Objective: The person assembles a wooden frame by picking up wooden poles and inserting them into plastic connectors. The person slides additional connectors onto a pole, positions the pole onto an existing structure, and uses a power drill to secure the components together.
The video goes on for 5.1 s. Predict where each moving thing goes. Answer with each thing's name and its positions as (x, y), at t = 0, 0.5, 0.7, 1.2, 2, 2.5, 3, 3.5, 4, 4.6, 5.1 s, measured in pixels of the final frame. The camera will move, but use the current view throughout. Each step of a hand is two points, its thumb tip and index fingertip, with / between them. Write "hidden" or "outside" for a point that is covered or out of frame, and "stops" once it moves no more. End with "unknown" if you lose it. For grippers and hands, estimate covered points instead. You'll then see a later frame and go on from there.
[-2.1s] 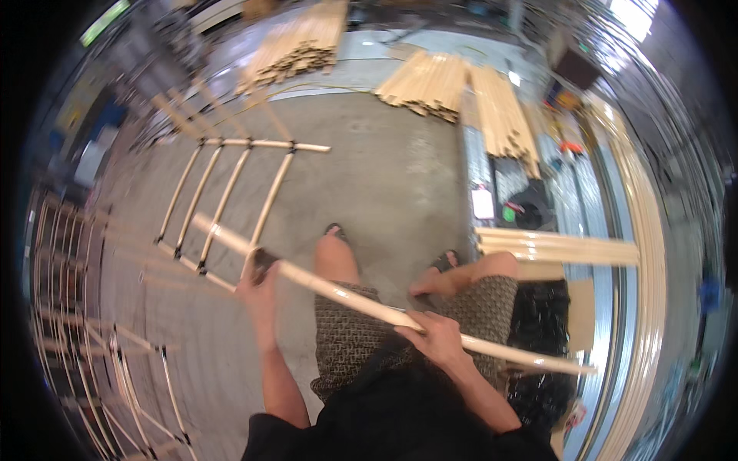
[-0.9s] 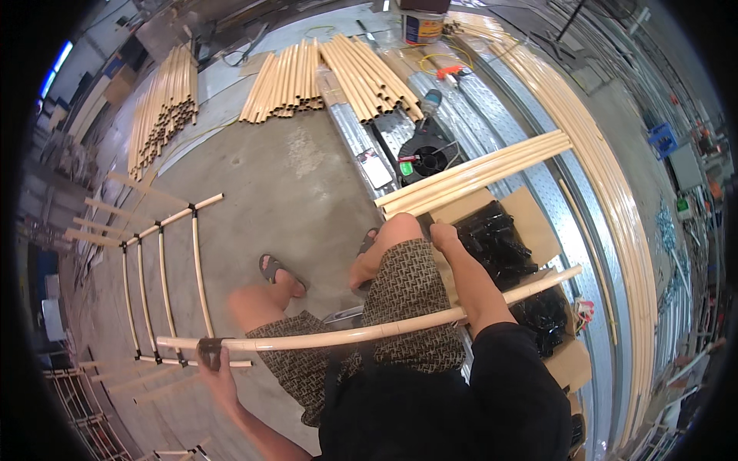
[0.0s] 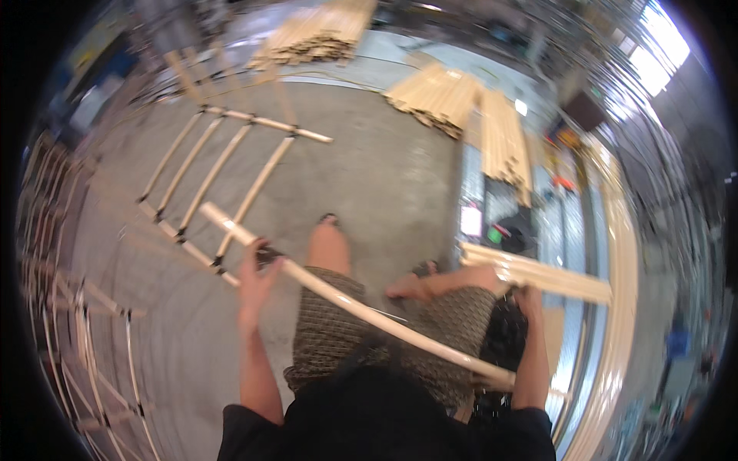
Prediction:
long wood-colored pole: (378, 320) (385, 322) (384, 323) (381, 333) (381, 333) (381, 333) (381, 333) (346, 307) (344, 302) (346, 302) (368, 307)
black plastic connector: hidden (471, 242) (421, 246) (407, 287) (394, 264) (384, 260) (378, 316) (180, 207) (205, 216) (205, 209) (205, 223)
left hand: (281, 261)/(267, 240) (279, 266)/(258, 240) (279, 264)/(255, 235) (379, 318)/(379, 282) (373, 295)/(368, 278) (380, 297)/(372, 263) (381, 333)/(388, 299) (186, 211)/(184, 209) (199, 203)/(200, 208) (218, 210)/(210, 214) (215, 224)/(211, 216)
right hand: (513, 293)/(520, 294) (500, 248)/(499, 245) (461, 250)/(456, 245) (446, 277)/(442, 266) (423, 278)/(426, 272) (405, 280)/(409, 273) (403, 310)/(393, 299) (414, 336)/(417, 319) (405, 338)/(407, 322) stops

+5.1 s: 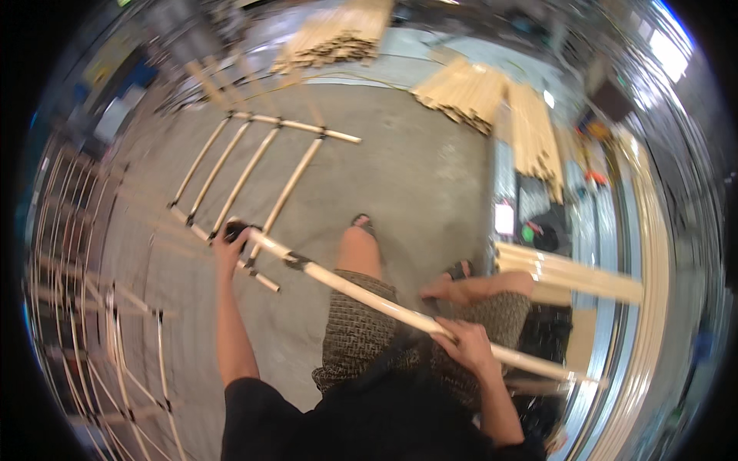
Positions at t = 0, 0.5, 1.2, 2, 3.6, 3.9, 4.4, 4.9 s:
long wood-colored pole: (398, 312) (443, 305) (450, 298) (427, 308) (449, 306) (450, 321) (468, 331) (469, 330)
black plastic connector: (235, 230) (216, 259) (228, 250) (253, 238) (224, 237) hidden hidden hidden
black plastic connector: hidden hidden hidden hidden (576, 358) (595, 371) (605, 371) (610, 366)
left hand: (245, 231)/(240, 224) (224, 244)/(219, 241) (235, 251)/(227, 237) (249, 258)/(257, 243) (247, 242)/(256, 229) (245, 238)/(250, 224) (252, 243)/(259, 236) (256, 244)/(260, 239)
right hand: (435, 336)/(440, 320) (444, 313)/(451, 303) (551, 328)/(545, 329) (533, 321)/(537, 323) (584, 363)/(579, 371) (613, 376)/(610, 378) (615, 373)/(615, 375) (618, 374)/(620, 373)

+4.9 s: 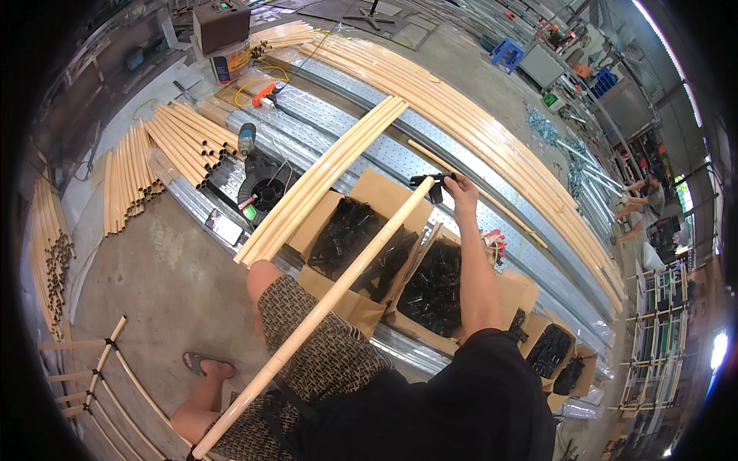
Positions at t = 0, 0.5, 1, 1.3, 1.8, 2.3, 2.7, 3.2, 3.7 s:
long wood-colored pole: (317, 313) (312, 319) (313, 317) (305, 312) (244, 347) (241, 353) (217, 372) (238, 365) (278, 335)
black plastic connector: (432, 184) (423, 193) (417, 193) (387, 199) (274, 300) (234, 376) (214, 390) (221, 418) (209, 429)
left hand: outside outside outside/(173, 460) outside (198, 449)/(196, 446) (192, 451)/(192, 448) outside outside outside/(179, 460)
right hand: (448, 179)/(450, 174) (422, 194)/(429, 189) (427, 201)/(434, 195) (400, 210)/(402, 200) (261, 333)/(269, 313) (219, 412)/(228, 401) (198, 427)/(205, 412) (215, 454)/(220, 438) (218, 456)/(219, 442)

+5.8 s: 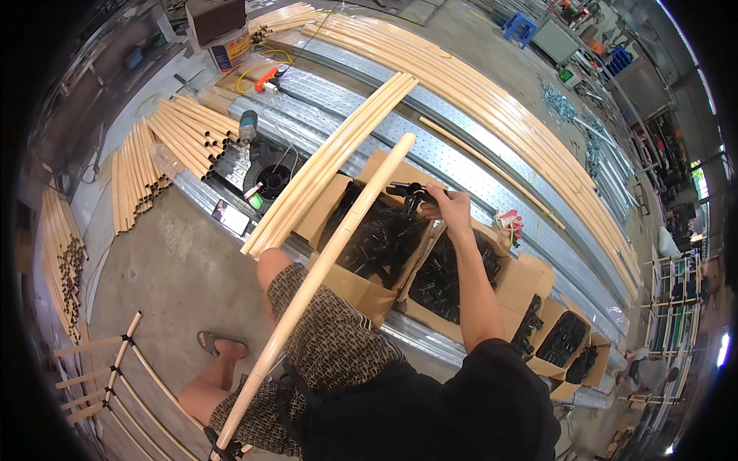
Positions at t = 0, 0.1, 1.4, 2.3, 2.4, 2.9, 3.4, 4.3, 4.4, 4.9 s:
long wood-colored pole: (309, 288) (310, 288) (315, 275) (310, 279) (309, 278) (304, 284) (303, 312) (277, 319) (279, 315) (272, 331)
black plastic connector: (412, 195) (412, 195) (419, 137) (414, 140) (413, 138) (412, 129) (408, 169) (306, 251) (274, 298) (261, 337)
left hand: outside outside outside/(203, 460) outside/(198, 459) outside/(198, 459) outside/(198, 460) outside (224, 460)/(215, 458) (226, 459)/(218, 458) outside
right hand: (431, 184)/(429, 196) (431, 185)/(428, 197) (423, 142)/(427, 133) (414, 137)/(423, 133) (416, 132)/(423, 133) (397, 134)/(411, 131) (403, 168)/(413, 161) (306, 264)/(301, 234) (281, 312)/(271, 282) (266, 354)/(259, 323)

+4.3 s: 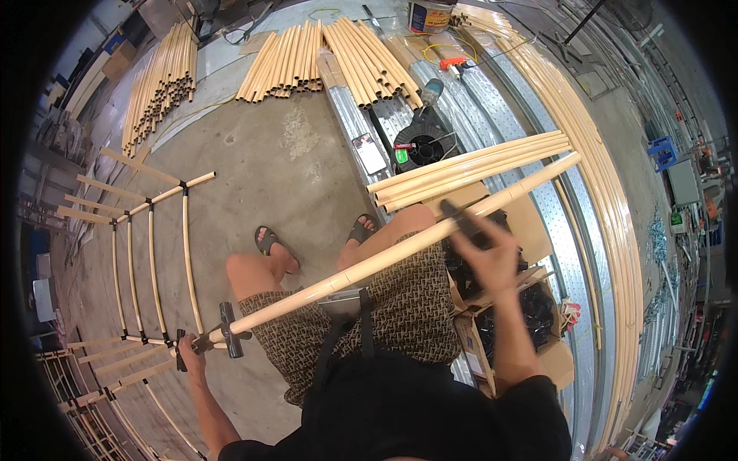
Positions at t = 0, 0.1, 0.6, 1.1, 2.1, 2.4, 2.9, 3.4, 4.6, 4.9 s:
long wood-colored pole: (375, 263) (376, 260) (356, 270) (353, 275) (349, 278) (344, 281) (359, 272) (366, 264) (349, 275) (351, 282)
black plastic connector: (181, 350) (184, 352) (174, 359) (172, 356) (167, 359) (166, 360) (166, 358) (159, 346) hidden hidden
black plastic connector: (465, 225) (416, 244) (369, 268) (371, 270) (374, 265) (366, 273) (351, 282) (350, 280) (340, 295) (340, 295)
left hand: (200, 344)/(192, 337) (202, 345)/(196, 339) (191, 346)/(186, 343) (192, 349)/(184, 345) (187, 349)/(184, 349) (187, 348)/(183, 349) (185, 350)/(180, 344) (184, 346)/(175, 337) (177, 355)/(171, 346) (174, 348)/(167, 336)
right hand: (459, 235)/(468, 210) (412, 259)/(422, 230) (362, 286)/(376, 256) (364, 287)/(376, 259) (378, 284)/(393, 279) (368, 290)/(381, 286) (350, 300)/(366, 295) (349, 301)/(363, 289) (474, 271)/(485, 271) (483, 267)/(491, 269)

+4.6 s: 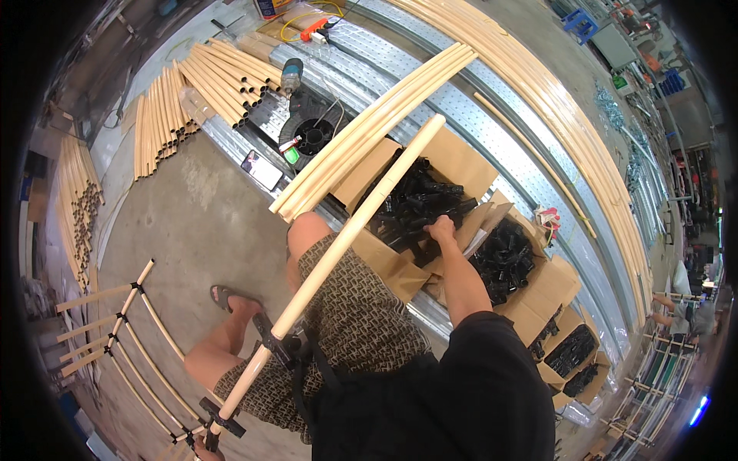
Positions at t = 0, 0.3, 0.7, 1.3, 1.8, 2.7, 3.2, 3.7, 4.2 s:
long wood-colored pole: (309, 288) (314, 294) (325, 284) (337, 273) (334, 286) (335, 281) (332, 288) (322, 297) (313, 306)
black plastic connector: (422, 234) (429, 227) (457, 177) (476, 147) (475, 137) (480, 138) (469, 153) stops
left hand: (209, 440)/(200, 434) (203, 434)/(193, 427) (203, 432)/(191, 424) (208, 427)/(191, 422) (204, 424)/(191, 423) (203, 427)/(193, 420) (202, 427)/(188, 422) (195, 426)/(189, 422) (193, 425)/(194, 424)
right hand: (425, 229)/(437, 223) (431, 223)/(441, 220) (462, 175)/(465, 174) (484, 145)/(486, 141) (475, 142)/(479, 129) (489, 130)/(490, 129) (468, 147)/(471, 144) (466, 152)/(466, 148) (465, 150)/(465, 138)

